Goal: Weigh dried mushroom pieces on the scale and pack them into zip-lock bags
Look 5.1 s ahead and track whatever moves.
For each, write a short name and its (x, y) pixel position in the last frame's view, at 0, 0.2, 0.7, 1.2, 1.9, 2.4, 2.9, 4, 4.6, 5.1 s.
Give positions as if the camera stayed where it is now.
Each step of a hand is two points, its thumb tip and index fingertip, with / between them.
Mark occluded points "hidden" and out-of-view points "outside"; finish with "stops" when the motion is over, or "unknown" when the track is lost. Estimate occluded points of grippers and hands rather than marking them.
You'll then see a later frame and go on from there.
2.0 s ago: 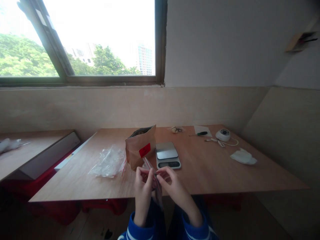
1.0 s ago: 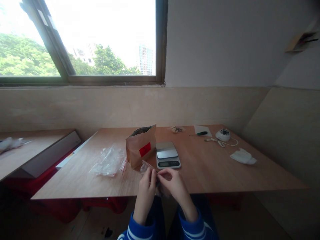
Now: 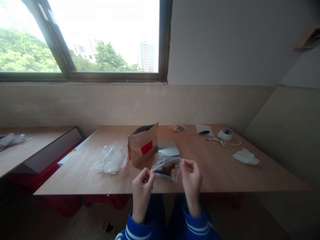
clear zip-lock bag with red seal: (166, 169) (167, 168) (161, 167) (150, 165) (152, 164) (157, 170) (146, 167) (143, 167) (145, 166) (151, 166)
dark dried mushroom piece: hidden hidden hidden hidden (159, 166) (163, 167) (163, 145) hidden hidden hidden
left hand: (153, 172)/(151, 184) (146, 168)/(152, 178) (154, 170)/(159, 166) (147, 167)/(149, 167) (148, 167)/(151, 169) (153, 168)/(164, 168) (145, 167)/(150, 168) (141, 168)/(146, 166) (140, 171)/(146, 166) (148, 171)/(146, 168)
right hand: (180, 160)/(181, 162) (183, 159)/(183, 161) (173, 160)/(178, 158) (157, 172)/(157, 163) (160, 169)/(158, 164) (160, 168)/(160, 162) (167, 144)/(169, 139) (149, 129)/(146, 131) (151, 155)/(148, 159) (148, 168)/(147, 167)

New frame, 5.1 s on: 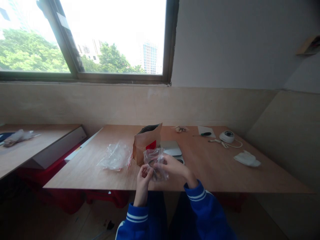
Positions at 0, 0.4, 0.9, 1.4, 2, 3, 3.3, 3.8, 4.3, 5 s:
clear zip-lock bag with red seal: (155, 164) (153, 162) (148, 160) (146, 160) (145, 160) (147, 156) (151, 159) (147, 155) stops
brown and tan dried mushroom piece: hidden (155, 159) (158, 154) (162, 131) hidden hidden hidden hidden hidden hidden
tan dried mushroom piece: hidden hidden (153, 171) (150, 170) (149, 169) (151, 166) (151, 160) (156, 151) (152, 121) hidden
left hand: (153, 169)/(151, 166) (150, 167)/(150, 165) (146, 166)/(149, 160) (147, 167)/(148, 161) (146, 167)/(147, 162) (147, 168)/(145, 157) (148, 168)/(146, 162) (145, 166)/(142, 162) stops
right hand: (154, 165)/(152, 165) (156, 165)/(157, 160) (158, 159)/(160, 155) (164, 134)/(166, 129) (154, 127)/(150, 131) (153, 159)/(150, 155) (153, 169)/(146, 157) (156, 159)/(157, 149) (152, 125)/(156, 118) (158, 127)/(151, 130)

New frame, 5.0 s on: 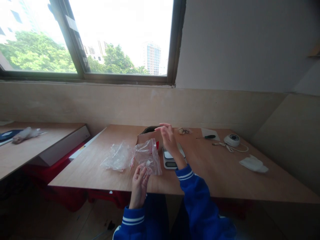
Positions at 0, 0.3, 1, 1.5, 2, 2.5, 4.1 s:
clear zip-lock bag with red seal: (147, 157) (153, 159) (166, 180) (176, 175) (168, 168) (172, 167) (120, 153)
left hand: (146, 168)/(143, 164) (152, 172)/(151, 166) (155, 163)/(156, 165) (166, 166)/(167, 165) (162, 166)/(162, 171) (161, 170)/(162, 171) (110, 150)/(101, 147)
right hand: (163, 129)/(155, 131) (159, 145)/(158, 142) (172, 159)/(171, 161) (190, 158)/(188, 158) (176, 162)/(170, 166) (182, 163)/(177, 166) (189, 148)/(185, 149)

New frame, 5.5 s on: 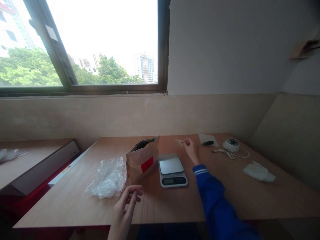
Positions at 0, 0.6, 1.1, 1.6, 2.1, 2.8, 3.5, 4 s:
clear zip-lock bag with red seal: (182, 142) (175, 193) (163, 183) (164, 202) (173, 199) (168, 199) (170, 202) (169, 195)
pale dried mushroom pieces: hidden (174, 197) (155, 178) (164, 187) (174, 196) (161, 195) (162, 195) (165, 194)
black dried mushroom piece: hidden hidden hidden hidden (179, 212) (162, 216) (160, 217) (157, 208)
left hand: (138, 192)/(140, 189) (172, 198)/(171, 199) (170, 198)/(170, 191) (164, 195)/(165, 197) (159, 197)/(157, 210) (159, 193)/(159, 184) (158, 206)/(158, 186) (157, 197)/(158, 187)
right hand: (188, 143)/(186, 143) (183, 182)/(186, 178) (172, 188)/(166, 187) (164, 197)/(166, 204) (185, 182)/(186, 184) (180, 188)/(183, 182) (166, 200)/(165, 184) (165, 206)/(167, 182)

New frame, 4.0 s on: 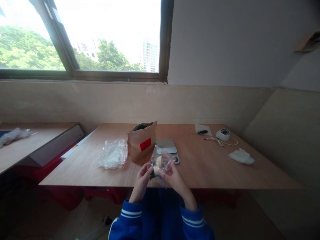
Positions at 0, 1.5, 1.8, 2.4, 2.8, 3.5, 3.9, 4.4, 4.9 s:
clear zip-lock bag with red seal: (162, 165) (150, 164) (150, 164) (152, 165) (154, 166) (150, 162) (153, 161) (151, 160) (145, 164)
pale dried mushroom pieces: (158, 164) (149, 117) (144, 123) (143, 127) hidden hidden hidden hidden hidden
black dried mushroom piece: (152, 175) (147, 168) (148, 168) (150, 169) (151, 169) (148, 166) (152, 165) (166, 161) (154, 120)
left hand: (152, 167)/(153, 161) (143, 165)/(145, 163) (144, 166)/(145, 163) (145, 166)/(147, 163) (146, 167)/(147, 163) (141, 167)/(144, 160) (146, 167)/(146, 160) (145, 167)/(144, 160) (138, 168)/(138, 161)
right hand: (158, 171)/(161, 156) (145, 120)/(153, 113) (141, 128)/(144, 120) (143, 126)/(142, 129) (142, 126)/(144, 128) (166, 142)/(161, 141) (158, 167)/(158, 163) (171, 160)/(170, 159) (157, 117)/(155, 117)

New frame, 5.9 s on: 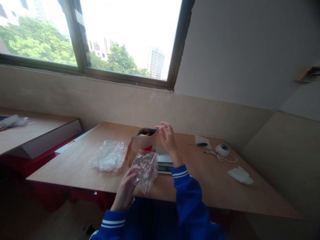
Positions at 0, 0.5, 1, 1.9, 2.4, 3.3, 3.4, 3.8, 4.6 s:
clear zip-lock bag with red seal: (145, 171) (157, 183) (162, 188) (157, 168) (96, 153) (112, 152) stops
left hand: (137, 173)/(138, 167) (151, 182)/(151, 172) (150, 172)/(152, 171) (151, 181)/(151, 179) (91, 172)/(91, 165) (134, 165)/(127, 153) (136, 163)/(130, 152) (135, 159)/(131, 151) (134, 162)/(131, 152)
right hand: (161, 129)/(156, 129) (171, 164)/(169, 162) (167, 169)/(164, 168) (162, 174)/(161, 174) (179, 169)/(171, 172) (186, 171)/(178, 174) (185, 171)/(178, 174) (179, 169)/(177, 168) (172, 169)/(169, 169)

